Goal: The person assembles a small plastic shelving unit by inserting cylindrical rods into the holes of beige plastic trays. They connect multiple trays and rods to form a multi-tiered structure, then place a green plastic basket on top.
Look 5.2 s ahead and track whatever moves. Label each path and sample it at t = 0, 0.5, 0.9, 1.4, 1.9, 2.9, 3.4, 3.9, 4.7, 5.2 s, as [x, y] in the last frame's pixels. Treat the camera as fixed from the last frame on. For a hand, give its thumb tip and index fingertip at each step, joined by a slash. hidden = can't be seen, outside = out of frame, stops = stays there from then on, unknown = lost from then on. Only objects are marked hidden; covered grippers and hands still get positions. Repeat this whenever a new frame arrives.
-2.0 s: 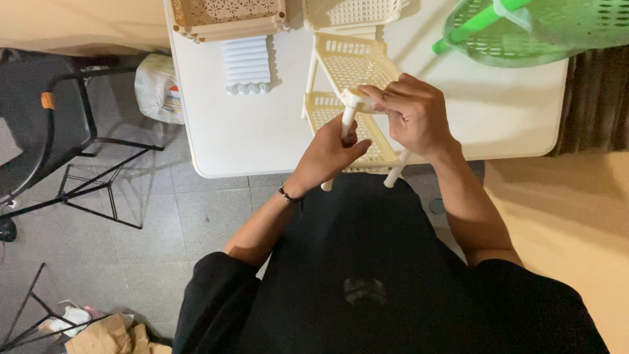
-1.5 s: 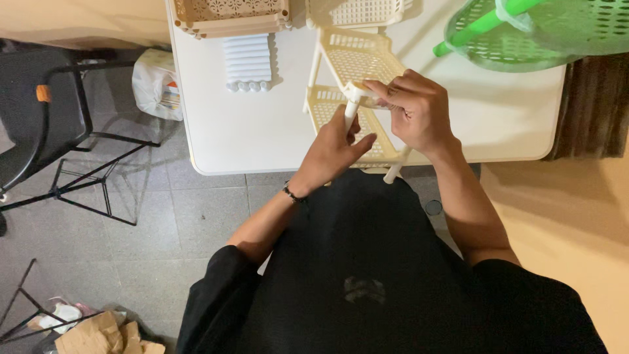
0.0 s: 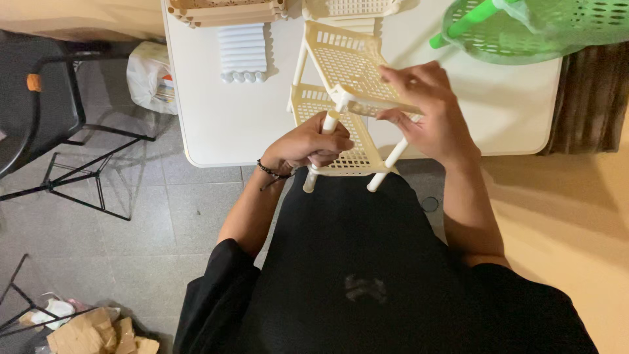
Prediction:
cream perforated plastic tray: [356, 67] [361, 53] [375, 62] [359, 61] [365, 59] [374, 50] [371, 53] [366, 55] [336, 20] [329, 44]
cream perforated tray with legs: [339, 133] [338, 124] [349, 131] [344, 132] [346, 127] [345, 115] [344, 121] [336, 120] [323, 102] [316, 119]
cream plastic rod: hidden [380, 88] [422, 98] hidden hidden [433, 93] [431, 99] [420, 97] [405, 95] [347, 106]
cream plastic rod: [397, 151] [396, 111] [364, 105] [345, 104] [333, 106] [335, 102] [334, 109] [323, 104] [240, 46] [249, 71]
left hand: [347, 146]/[321, 143] [314, 70]/[305, 95] [370, 116]/[355, 115] [355, 108]/[347, 117] [357, 120]/[326, 115] [362, 120]/[337, 117] [363, 119]/[338, 121] [351, 111]/[332, 122] [257, 33]/[232, 28] [359, 111]/[350, 110]
right hand: [376, 113]/[379, 80] [382, 137]/[381, 125] [357, 137]/[357, 127] [364, 98]/[362, 61] [361, 91]/[344, 65] [371, 91]/[349, 66] [370, 88]/[348, 65] [357, 102]/[353, 55] [396, 111]/[387, 112] [360, 128]/[361, 118]

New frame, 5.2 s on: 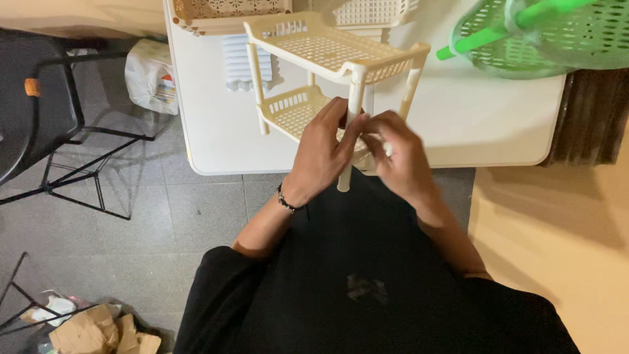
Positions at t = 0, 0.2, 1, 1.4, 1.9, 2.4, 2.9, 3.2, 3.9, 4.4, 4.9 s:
cream perforated plastic tray: [336, 47] [353, 50] [357, 50] [360, 47] [368, 47] [363, 45] [363, 57] [371, 71] [373, 80] [385, 66] [382, 51]
cream perforated tray with legs: [322, 123] [340, 126] [337, 108] [336, 106] [333, 103] [333, 106] [339, 128] [338, 139] [351, 144] [357, 136] [380, 142]
cream plastic rod: [354, 110] [350, 111] [347, 117] [349, 118] [343, 116] [312, 97] [292, 90] [295, 100] [298, 96] [307, 84] [335, 91]
cream plastic rod: [255, 74] [290, 61] [299, 44] [298, 39] [296, 34] [300, 26] hidden hidden hidden [455, 104] [452, 87]
left hand: [366, 115]/[356, 115] [357, 118]/[358, 122] [368, 128]/[343, 133] [368, 132]/[339, 133] [362, 129]/[335, 133] [339, 110]/[302, 111] [322, 85]/[300, 74] [369, 159]/[344, 126] [372, 148]/[367, 141] [379, 140]/[352, 140] [376, 132]/[352, 147]
right hand: [366, 132]/[367, 122] [379, 114]/[409, 73] [374, 105]/[364, 87] [377, 100]/[367, 85] [376, 99]/[372, 82] [407, 125]/[422, 84] [380, 146]/[415, 85] [363, 151]/[392, 95] [380, 119]/[374, 96] [388, 104]/[372, 90] [389, 101]/[370, 97]

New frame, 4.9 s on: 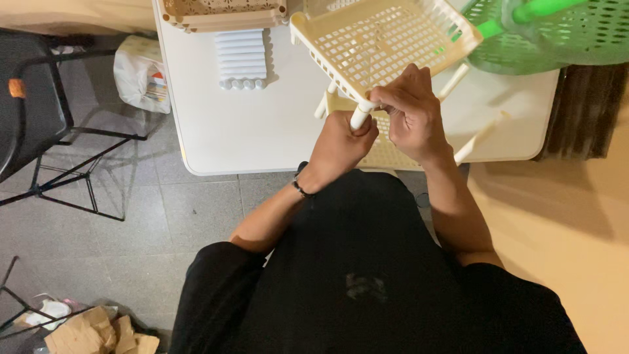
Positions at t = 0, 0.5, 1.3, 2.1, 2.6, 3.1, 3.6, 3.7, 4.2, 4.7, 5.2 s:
cream perforated plastic tray: [383, 44] [391, 45] [445, 24] [429, 34] [409, 38] [376, 43] [340, 46] [339, 46] outside outside outside
cream perforated tray with legs: [383, 140] [394, 148] [367, 113] [356, 108] [352, 112] stops
cream plastic rod: [334, 86] [330, 75] [323, 58] [308, 89] [300, 92] [300, 92] [300, 92] [300, 92] [300, 92] hidden hidden
cream plastic rod: [453, 82] [477, 105] hidden hidden hidden hidden [398, 78] stops
left hand: [377, 127]/[353, 143] [375, 140]/[347, 146] [369, 142]/[351, 151] [339, 146]/[331, 151] [317, 144]/[304, 123] [310, 64]/[307, 52] [261, 71]/[265, 52] [264, 68]/[268, 56] [286, 24]/[278, 14] [320, 15]/[299, 1] [320, 20]/[299, 7]
right hand: [390, 96]/[371, 92] [389, 99]/[371, 99] [420, 74]/[417, 73] [406, 86]/[398, 76] [391, 90]/[378, 83] [341, 110]/[330, 106] [438, 41]/[423, 32] [430, 49]/[415, 42] [429, 7]/[419, 0] [414, 1]/outside [406, 3]/[399, 0]

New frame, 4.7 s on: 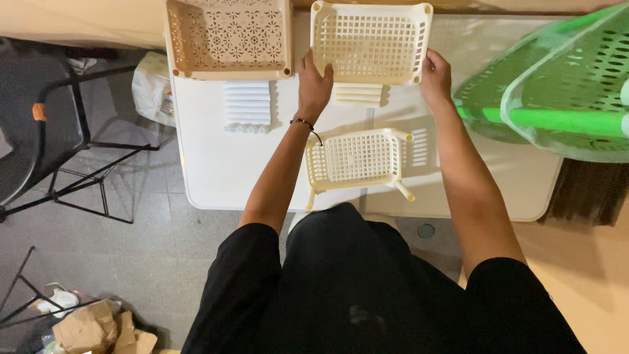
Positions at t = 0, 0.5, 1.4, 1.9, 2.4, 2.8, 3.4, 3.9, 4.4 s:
cream perforated plastic tray: [370, 44] [367, 41] [361, 86] stops
cream perforated tray with legs: [354, 158] [354, 158] [354, 165] [354, 169] [344, 199] [329, 226] [337, 200] [343, 213] [338, 212]
cream plastic rod: hidden hidden [304, 154] [309, 148] [360, 191] [381, 225] [373, 223] [387, 232] [381, 226]
cream plastic rod: [401, 135] [401, 135] [404, 139] [419, 143] [405, 144] [365, 199] [384, 164] [387, 186] [376, 184]
left hand: [329, 65]/[309, 49] [329, 65]/[310, 51] [310, 172]/[295, 145] [311, 171]/[300, 141] [322, 213]/[311, 182] [340, 231]/[339, 203] [355, 230]/[348, 204] [350, 238]/[345, 217] [349, 233]/[346, 211]
right hand: [424, 58]/[415, 51] [417, 55]/[410, 50] [396, 136]/[401, 129] [416, 136]/[415, 130] [433, 142]/[426, 130] [417, 187]/[389, 187] [354, 230]/[383, 208] [378, 236]/[401, 234] [364, 225]/[398, 230]

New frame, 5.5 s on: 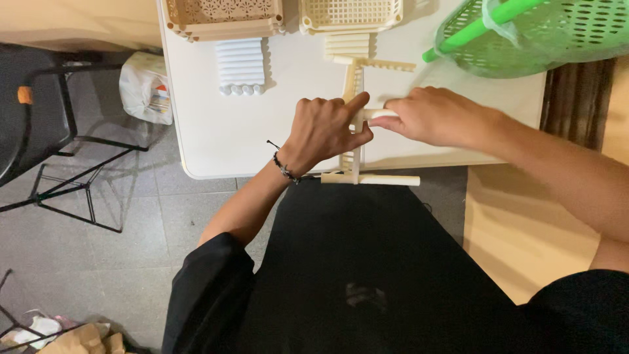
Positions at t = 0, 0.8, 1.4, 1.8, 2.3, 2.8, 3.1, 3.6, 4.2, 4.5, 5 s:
cream perforated tray with legs: [353, 120] [356, 144] [360, 161] [356, 161] [320, 154] [323, 157] stops
cream plastic rod: [395, 116] [408, 118] [410, 111] [404, 97] [435, 22] [358, 50] [358, 54] [354, 57] [354, 56] [357, 54] [363, 63]
cream plastic rod: [389, 65] [390, 89] [377, 97] [369, 102] [361, 107] stops
left hand: [366, 124]/[359, 100] [369, 131]/[361, 107] [361, 132]/[355, 115] [352, 130]/[346, 118] [297, 127]/[293, 127] [307, 140]/[302, 136] [308, 138]/[304, 135] [311, 140]/[306, 136] stops
right hand: [379, 126]/[411, 125] [376, 128]/[401, 122] [373, 125]/[404, 110] [365, 119]/[394, 106] [416, 61]/[429, 52] [349, 76]/[349, 67] [347, 85]/[349, 70] [344, 96]/[345, 79] [346, 96]/[345, 78] [348, 91]/[352, 71] [348, 96]/[350, 71]

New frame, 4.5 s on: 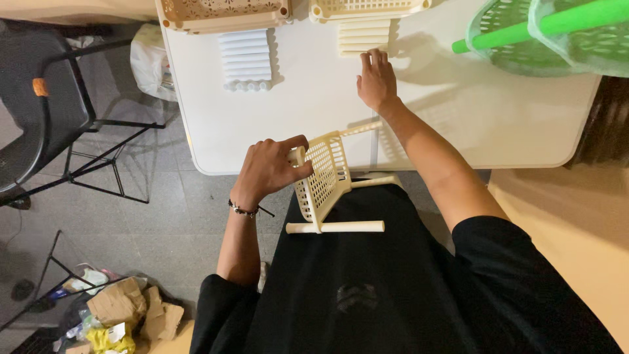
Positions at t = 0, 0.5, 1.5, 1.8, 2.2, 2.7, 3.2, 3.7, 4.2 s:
cream perforated tray with legs: [322, 179] [322, 180] [335, 126] [345, 107] [333, 158] [327, 140] [330, 150] [331, 148] [338, 146]
cream plastic rod: [364, 53] [370, 64] stops
cream plastic rod: [361, 129] [362, 129] [408, 58] [456, 74] [436, 141] [400, 151] [397, 150] [401, 151] [405, 153]
left hand: [308, 163]/[305, 153] [309, 167]/[305, 154] [340, 209]/[312, 146] [347, 183]/[298, 121] [362, 157]/[343, 101] [345, 146]/[311, 124] [344, 152]/[312, 128] [349, 154]/[316, 134] [356, 156]/[328, 132]
right hand: [359, 79]/[363, 56] [358, 85]/[362, 56] [402, 55]/[431, 77] [443, 79]/[468, 103] [436, 123]/[420, 157] [370, 161]/[405, 149] [368, 163]/[402, 149] [381, 159]/[391, 157] [377, 163]/[402, 151]

